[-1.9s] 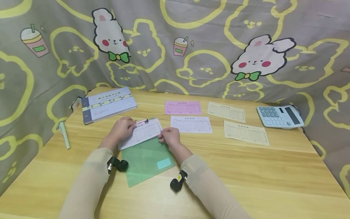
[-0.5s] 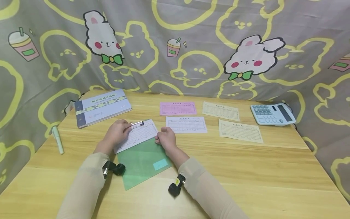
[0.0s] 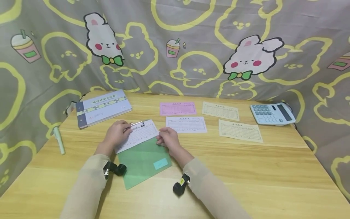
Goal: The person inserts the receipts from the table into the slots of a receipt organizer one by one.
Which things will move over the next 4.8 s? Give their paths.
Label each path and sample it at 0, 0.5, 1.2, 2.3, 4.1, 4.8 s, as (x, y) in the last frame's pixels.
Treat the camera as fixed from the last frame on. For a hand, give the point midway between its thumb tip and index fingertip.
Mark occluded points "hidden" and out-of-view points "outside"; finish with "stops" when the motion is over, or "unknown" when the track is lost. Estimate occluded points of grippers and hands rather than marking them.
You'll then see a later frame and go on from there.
right hand: (159, 133) (190, 127) (252, 126) (263, 136) (267, 137) (266, 136)

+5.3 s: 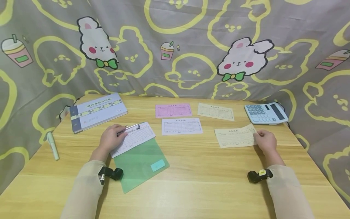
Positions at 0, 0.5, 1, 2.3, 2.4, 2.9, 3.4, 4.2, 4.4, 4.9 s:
yellow paper receipt: (236, 137) (236, 138) (223, 122) (139, 134) (137, 137) (131, 142) (131, 143) (135, 148) (135, 146) (134, 143)
right hand: (258, 135) (258, 134) (243, 118) (158, 127) (156, 128) (150, 132) stops

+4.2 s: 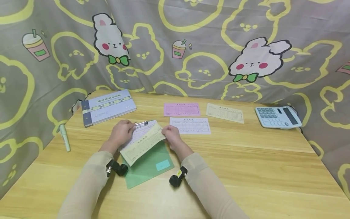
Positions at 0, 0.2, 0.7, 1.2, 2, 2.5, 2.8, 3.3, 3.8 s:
yellow paper receipt: (143, 145) (143, 143) (142, 140) (141, 138) (141, 134) stops
right hand: (161, 133) (161, 132) (160, 132) (158, 133) (158, 135) (157, 136) (157, 137) (157, 139) (164, 134)

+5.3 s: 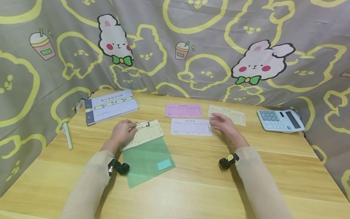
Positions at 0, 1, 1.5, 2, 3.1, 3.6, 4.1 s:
right hand: (213, 118) (210, 122) (210, 123) stops

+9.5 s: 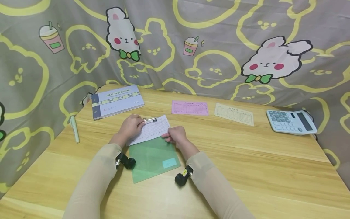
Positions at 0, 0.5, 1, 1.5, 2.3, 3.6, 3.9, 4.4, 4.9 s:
yellow paper receipt: (234, 114) (234, 114) (234, 114) (234, 114) (234, 114) (234, 114) (235, 114) (234, 114) (232, 121)
right hand: (168, 133) (168, 134) (168, 134) (168, 134) (202, 123) (256, 120) (255, 121) (254, 122) (253, 126)

